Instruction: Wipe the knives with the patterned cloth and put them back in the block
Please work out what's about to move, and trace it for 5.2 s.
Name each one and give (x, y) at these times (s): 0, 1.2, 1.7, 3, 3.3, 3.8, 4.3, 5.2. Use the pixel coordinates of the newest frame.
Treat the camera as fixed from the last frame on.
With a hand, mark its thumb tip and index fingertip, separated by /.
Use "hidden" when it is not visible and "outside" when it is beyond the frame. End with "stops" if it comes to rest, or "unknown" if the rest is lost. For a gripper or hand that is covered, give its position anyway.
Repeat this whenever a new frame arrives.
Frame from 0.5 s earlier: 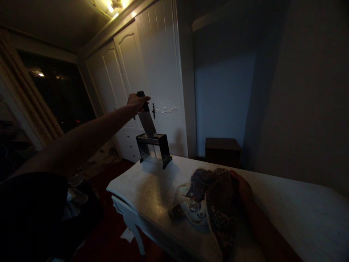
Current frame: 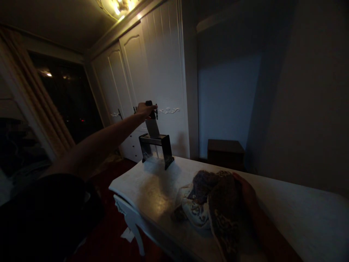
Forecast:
black-handled honing steel: hidden (149, 135) (149, 135) (149, 135) (148, 138) (148, 135) (143, 119) (135, 123)

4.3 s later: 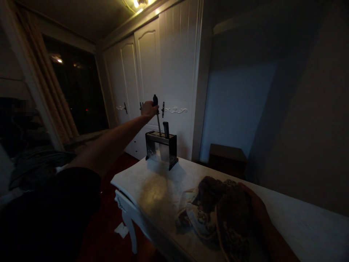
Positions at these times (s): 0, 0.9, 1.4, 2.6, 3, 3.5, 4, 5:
black-handled honing steel: (158, 116) (156, 119) (186, 143) (230, 180) (232, 182) (226, 177) (220, 176) (221, 178)
brown and white patterned cloth: (218, 212) (221, 213) (218, 214) (224, 220) (221, 216) (228, 210) (241, 210) (245, 212)
left hand: (159, 107)/(157, 107) (159, 103)/(155, 105) (182, 124)/(179, 125) (221, 186)/(215, 181) (218, 188)/(217, 182) (212, 173)/(210, 177) (206, 170)/(204, 176) (208, 175)/(209, 175)
right hand: (241, 186)/(239, 184) (241, 186)/(239, 184) (237, 185)/(235, 185) (241, 179)/(235, 184) (232, 183)/(235, 184) (246, 179)/(249, 182) (267, 181)/(266, 184) (276, 187)/(268, 192)

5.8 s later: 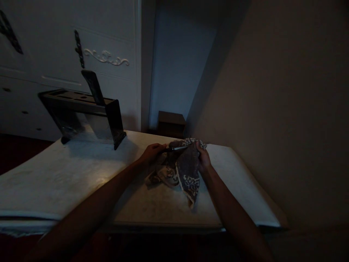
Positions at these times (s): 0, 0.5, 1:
brown and white patterned cloth: (182, 167) (178, 175) (175, 173)
right hand: (196, 142)/(193, 145) (175, 154)/(176, 150) (172, 154)/(174, 147)

